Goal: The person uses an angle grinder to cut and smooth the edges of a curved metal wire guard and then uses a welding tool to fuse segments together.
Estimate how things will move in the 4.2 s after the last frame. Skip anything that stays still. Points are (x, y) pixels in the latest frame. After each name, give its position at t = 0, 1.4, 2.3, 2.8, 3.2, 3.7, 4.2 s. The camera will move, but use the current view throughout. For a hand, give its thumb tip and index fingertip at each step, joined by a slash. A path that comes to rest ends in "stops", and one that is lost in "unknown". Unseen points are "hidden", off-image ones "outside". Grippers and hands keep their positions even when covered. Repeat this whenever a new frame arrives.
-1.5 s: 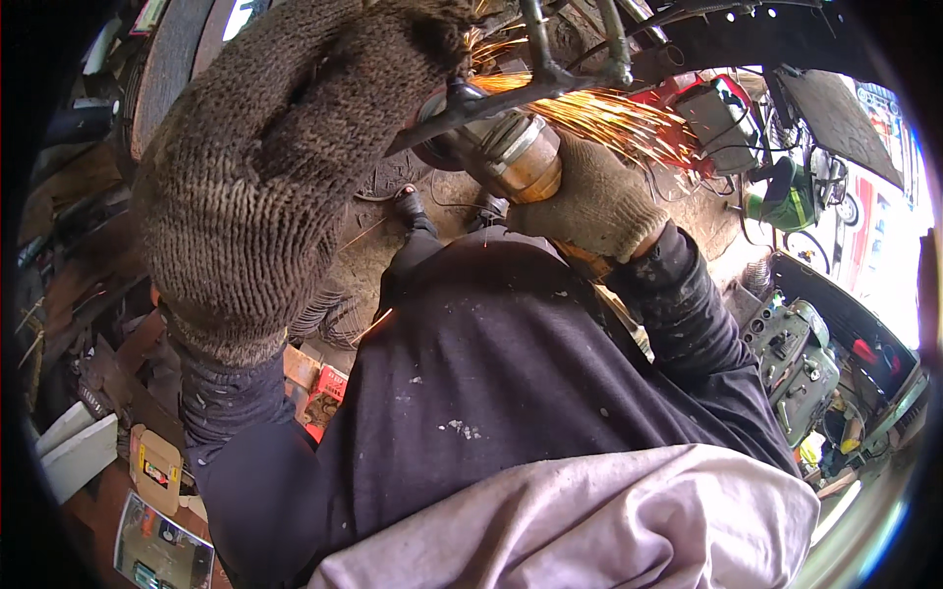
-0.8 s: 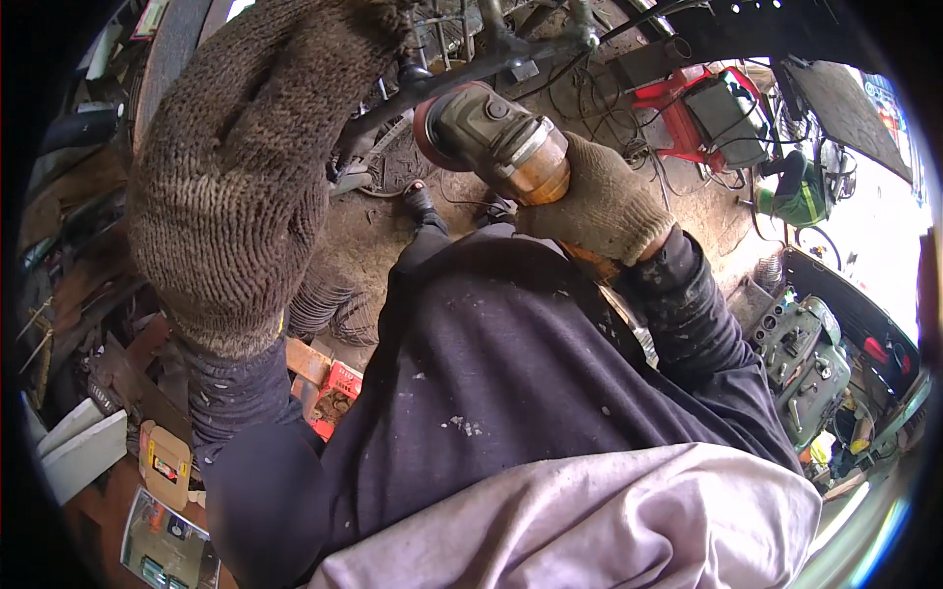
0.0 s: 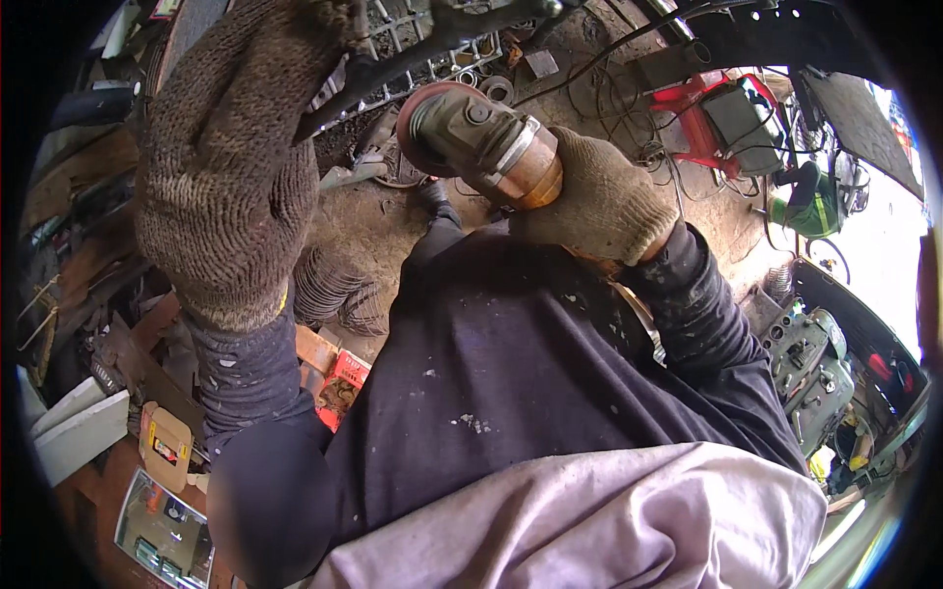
curved metal wire guard: (405, 44) (366, 72) (329, 87) (330, 85) (332, 90) (323, 91) (319, 86)
orange angle grinder: (510, 162) (464, 155) (451, 166) (458, 172) stops
left hand: (294, 82)/(295, 12) (273, 131)/(223, 79) (250, 152)/(200, 123) (237, 169)/(205, 131) stops
right hand: (523, 226)/(521, 161) (482, 228)/(482, 154) (469, 231)/(456, 163) (474, 237)/(476, 174) (473, 240)/(467, 180) (474, 238)/(472, 169) (472, 224)/(436, 143)

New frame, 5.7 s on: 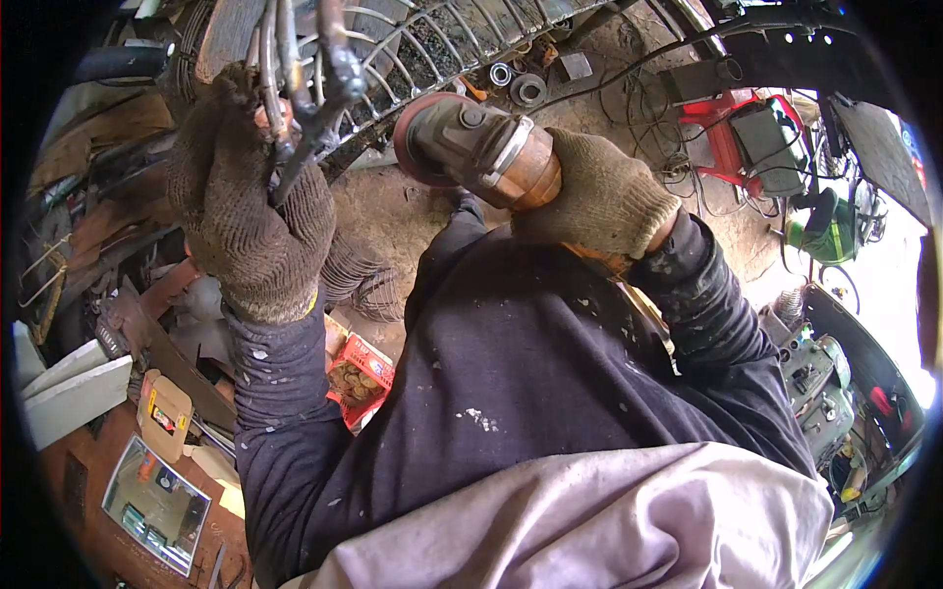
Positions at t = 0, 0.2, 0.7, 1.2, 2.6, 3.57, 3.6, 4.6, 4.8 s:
curved metal wire guard: (383, 52) (391, 52) (399, 49) (394, 47) (343, 64) (380, 44) (379, 46) (424, 32) (416, 34)
orange angle grinder: (513, 165) (508, 159) (509, 162) (509, 157) (565, 176) (602, 195) (603, 196) (618, 192) (619, 190)
left hand: (289, 121)/(262, 88) (296, 123)/(264, 88) (324, 126)/(281, 72) (313, 125)/(279, 80) (257, 135)/(232, 126) (249, 64)/(218, 25) (252, 58)/(226, 11) outside outside
right hand: (521, 223)/(526, 162) (514, 219)/(516, 154) (515, 217)/(527, 159) (512, 214)/(510, 152) (562, 240)/(560, 168) (593, 257)/(594, 187) (595, 256)/(595, 187) (602, 249)/(607, 182) (605, 246)/(606, 182)

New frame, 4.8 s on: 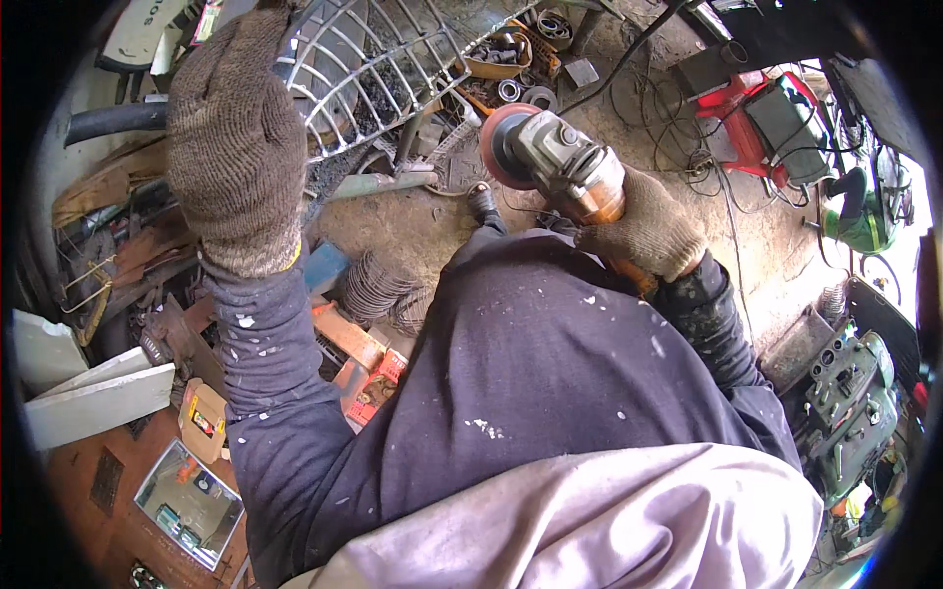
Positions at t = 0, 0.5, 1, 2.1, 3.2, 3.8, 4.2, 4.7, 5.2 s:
curved metal wire guard: (365, 74) (352, 75) (329, 66) (346, 66) (329, 64) stops
orange angle grinder: (589, 184) (586, 174) (582, 163) (595, 150) (719, 22) (316, 32) (180, 269) (212, 216) (220, 199)
left hand: (255, 64)/(252, 26) (247, 63)/(244, 23) (229, 86)/(222, 39) (239, 49)/(233, 9) (699, 210)/(680, 133) (497, 280)/(486, 197) (325, 287)/(317, 281) (322, 251)/(314, 258) (331, 244)/(319, 257)
right hand: (577, 242)/(579, 178) (576, 233)/(577, 171) (576, 224)/(581, 160) (586, 208)/(592, 147) (719, 36)/outside (213, 112)/(204, 51) (365, 220)/(354, 166) (587, 142)/(575, 128) (592, 117)/(581, 112)

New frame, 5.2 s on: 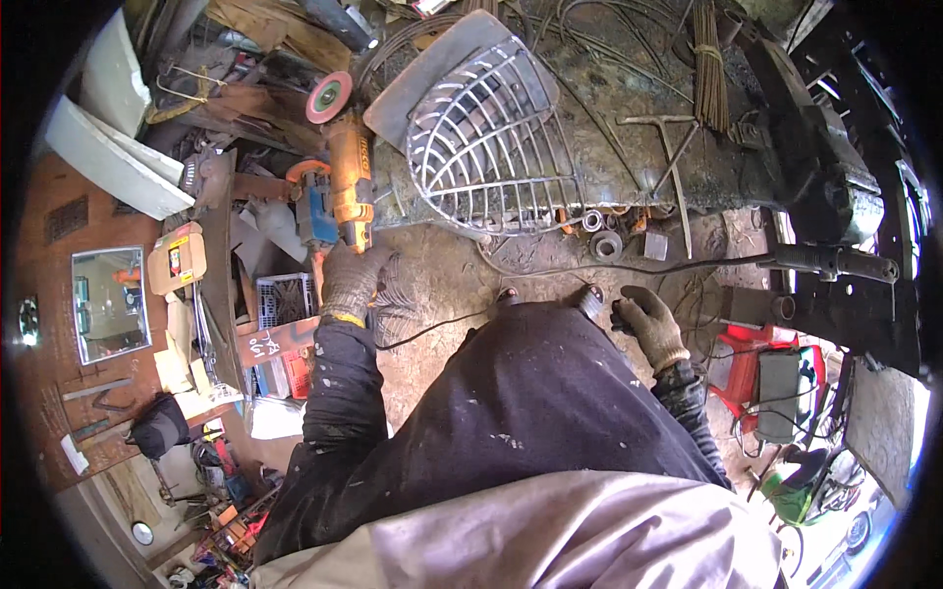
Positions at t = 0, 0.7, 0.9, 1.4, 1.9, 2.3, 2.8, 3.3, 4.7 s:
curved metal wire guard: (489, 147) (489, 147) (489, 147) (489, 147) (481, 160) (476, 147) (537, 136) (505, 137) (548, 183)
orange angle grinder: (348, 165) (351, 164) (352, 166) (352, 93) (352, 93) (352, 93) (352, 93) (352, 93) hidden
welding electrode holder: (832, 262) (832, 262) (832, 262) (832, 262) (832, 262) (832, 262) (847, 271) (859, 314) (645, 322)
left hand: (388, 249)/(372, 248) (392, 249)/(373, 242) (392, 247)/(374, 241) (343, 234)/(328, 232) (445, 96)/(444, 56) (432, 76)/(431, 67) (463, 93)/(452, 53) (440, 83)/(422, 57) (528, 153)/(553, 100)
right hand: (624, 303)/(621, 292) (620, 298)/(620, 292) (623, 297)/(622, 292) (635, 302)/(633, 300) (639, 301)/(645, 294) (781, 259)/(792, 271) (807, 239)/(809, 249) (815, 271)/(819, 282) (610, 362)/(647, 328)

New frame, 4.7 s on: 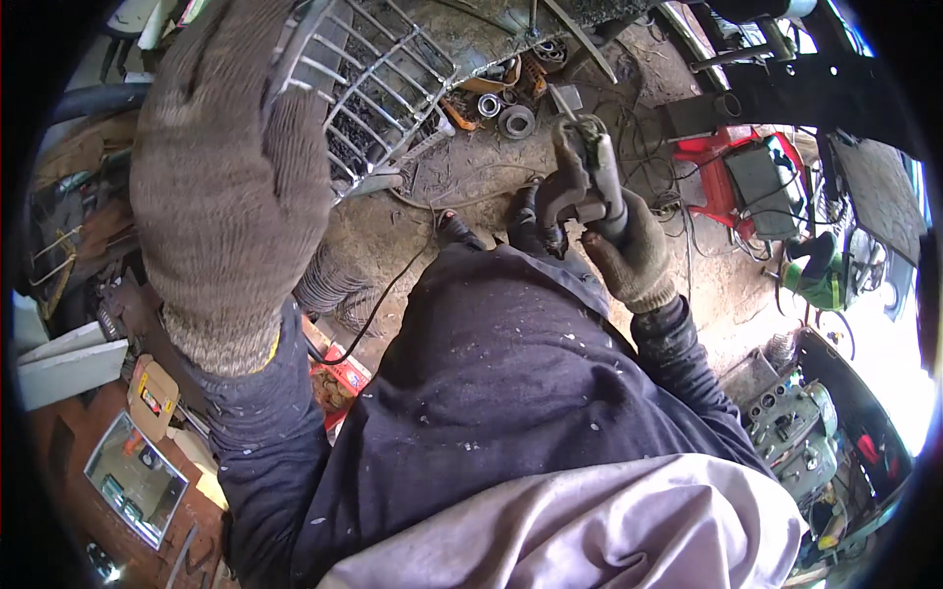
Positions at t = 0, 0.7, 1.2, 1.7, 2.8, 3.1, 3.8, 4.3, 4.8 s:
curved metal wire guard: (361, 81) (333, 82) (358, 24) (359, 29) hidden hidden hidden (353, 8) (322, 5)
welding electrode holder: (594, 177) (524, 157) (503, 148) (502, 141) hidden hidden (507, 135) (504, 127) (518, 120)
left hand: (289, 64)/outside (225, 75)/(217, 19) (243, 74)/(228, 28) (244, 77)/(234, 40) (279, 45)/(272, 2) (280, 40)/outside unknown
right hand: (577, 240)/(599, 181) (527, 213)/(545, 161) (515, 201)/(533, 152) (515, 193)/(529, 144) (513, 190)/(508, 131) (518, 179)/(509, 135) (518, 187)/(529, 138) (514, 179)/(529, 136) (517, 185)/(510, 143)

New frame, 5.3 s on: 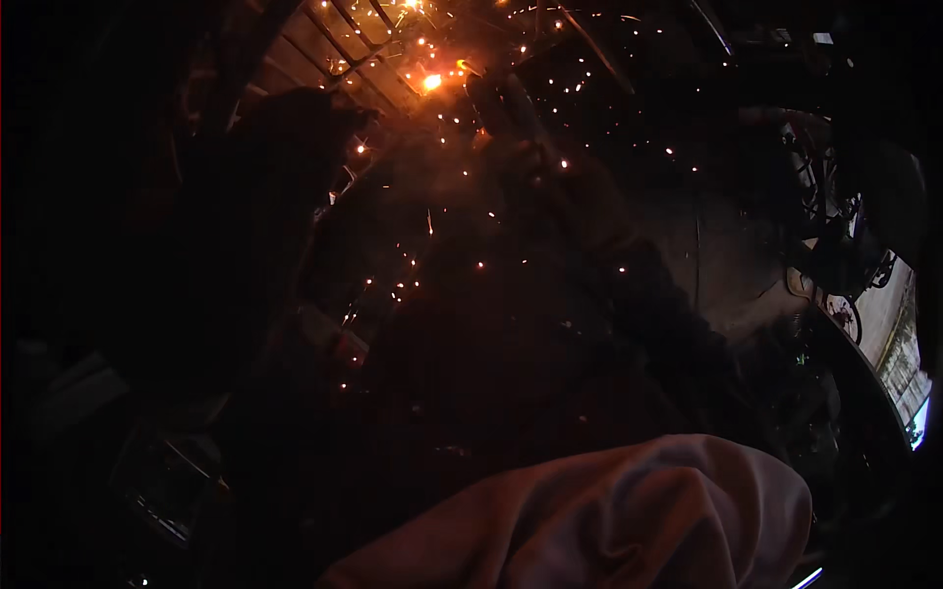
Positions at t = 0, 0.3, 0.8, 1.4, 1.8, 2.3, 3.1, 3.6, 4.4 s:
curved metal wire guard: (324, 52) (305, 70) (303, 80) (304, 61) (317, 48) (323, 59) (303, 72) (344, 72) (316, 120)
welding electrode holder: (523, 133) (512, 149) (491, 160) (479, 166) (481, 157) (474, 155) hidden hidden (496, 153)
left hand: (277, 93)/(254, 15) (270, 101)/(241, 15) (280, 113)/(241, 20) (225, 192)/(196, 137) (257, 221)/(259, 147) (269, 202)/(267, 128) (284, 175)/(273, 87) (310, 155)/(291, 57) (268, 216)/(202, 98)
right hand: (540, 162)/(518, 142) (531, 206)/(530, 157) (511, 216)/(519, 160) (506, 214)/(519, 159) (506, 208)/(520, 155) (505, 207)/(517, 155) (516, 201)/(511, 164) (535, 195)/(526, 157) (523, 188)/(508, 169)

